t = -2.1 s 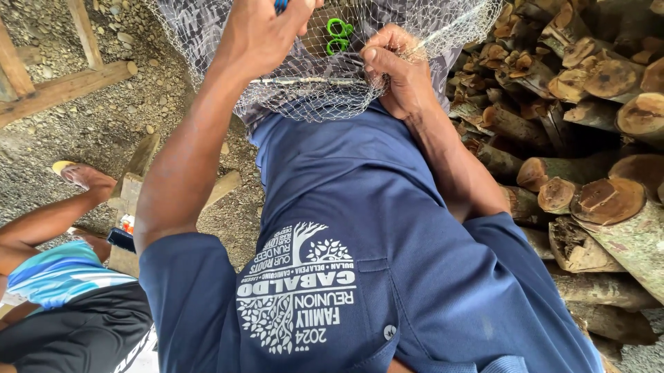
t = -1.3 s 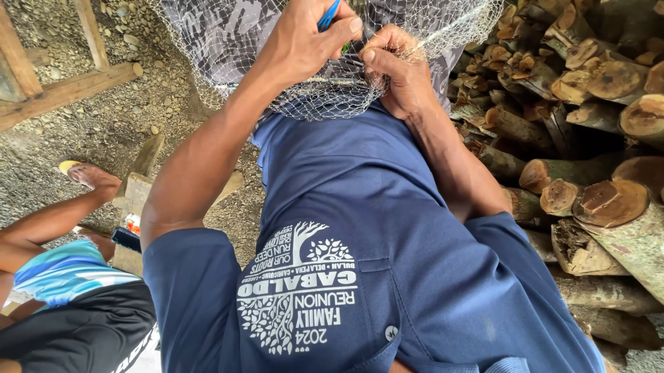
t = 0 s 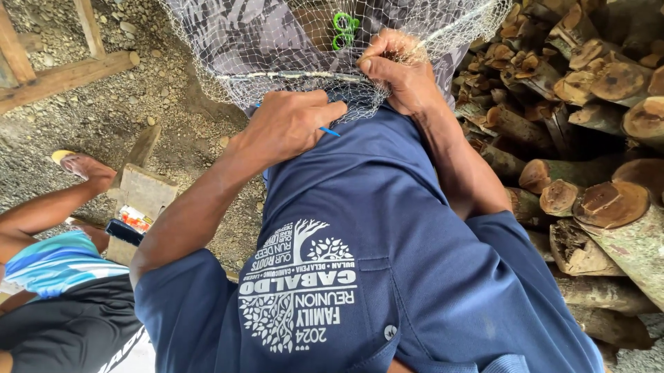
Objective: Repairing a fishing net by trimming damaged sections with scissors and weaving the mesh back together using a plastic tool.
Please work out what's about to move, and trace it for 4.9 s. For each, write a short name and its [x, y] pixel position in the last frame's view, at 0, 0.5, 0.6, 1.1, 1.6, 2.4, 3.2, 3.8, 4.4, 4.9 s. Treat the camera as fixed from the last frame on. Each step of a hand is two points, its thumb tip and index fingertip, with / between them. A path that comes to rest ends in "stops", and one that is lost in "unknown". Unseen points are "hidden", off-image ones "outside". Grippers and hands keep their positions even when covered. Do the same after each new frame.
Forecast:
blue plastic netting needle: [322, 128] [329, 134] [326, 130] [321, 67] [328, 28] [396, 29] [308, 17] [324, 36] [264, 17] [315, 92]
white mesh fishing net: [332, 62] [334, 61] [335, 61] [348, 56] [355, 53] [307, 39] [353, 63] [356, 78] [336, 59] [333, 56]
left hand: [319, 119]/[333, 115] [320, 115]/[335, 113] [325, 118]/[335, 110] [338, 76]/[337, 40] [358, 28]/[363, 25] [402, 34]/[413, 16] [337, 44]/[355, 26] [347, 53]/[360, 46] [244, 15]/[268, 11] [320, 96]/[329, 80]
right hand: [359, 63]/[370, 61] [361, 62]/[363, 60] [364, 57]/[363, 54] [381, 37]/[391, 42] [381, 35]/[392, 43] [380, 44]/[384, 34] [372, 37]/[383, 41] [373, 35]/[385, 40] [375, 40]/[385, 43] [368, 50]/[377, 49]

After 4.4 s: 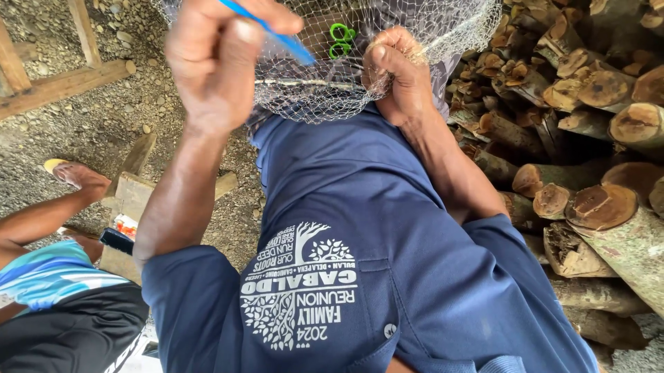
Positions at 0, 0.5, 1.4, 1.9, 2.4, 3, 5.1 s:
blue plastic netting needle: [265, 28] [312, 100] [324, 113] [298, 42] [329, 47] [347, 54] hidden
white mesh fishing net: [332, 68] [329, 66] [332, 66] [331, 67] [338, 70] [357, 81] [334, 69]
left hand: [246, 27]/[268, 23] [317, 103]/[326, 88] [312, 107]/[326, 110] [298, 50]/[311, 25] [323, 45]/[337, 36] [363, 69]/[387, 31] outside/[249, 6]
right hand: [369, 50]/[380, 53] [363, 59]/[372, 58] [364, 55]/[373, 57] [383, 46]/[378, 36] [376, 52]/[380, 51] [376, 50]/[382, 50] [369, 57]/[377, 50]

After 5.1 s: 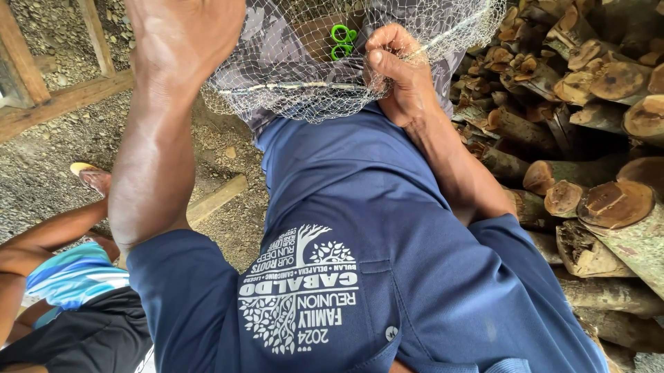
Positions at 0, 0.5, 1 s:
right hand: [366, 55]/[375, 48] [376, 45]/[382, 46] [375, 47]/[388, 42]

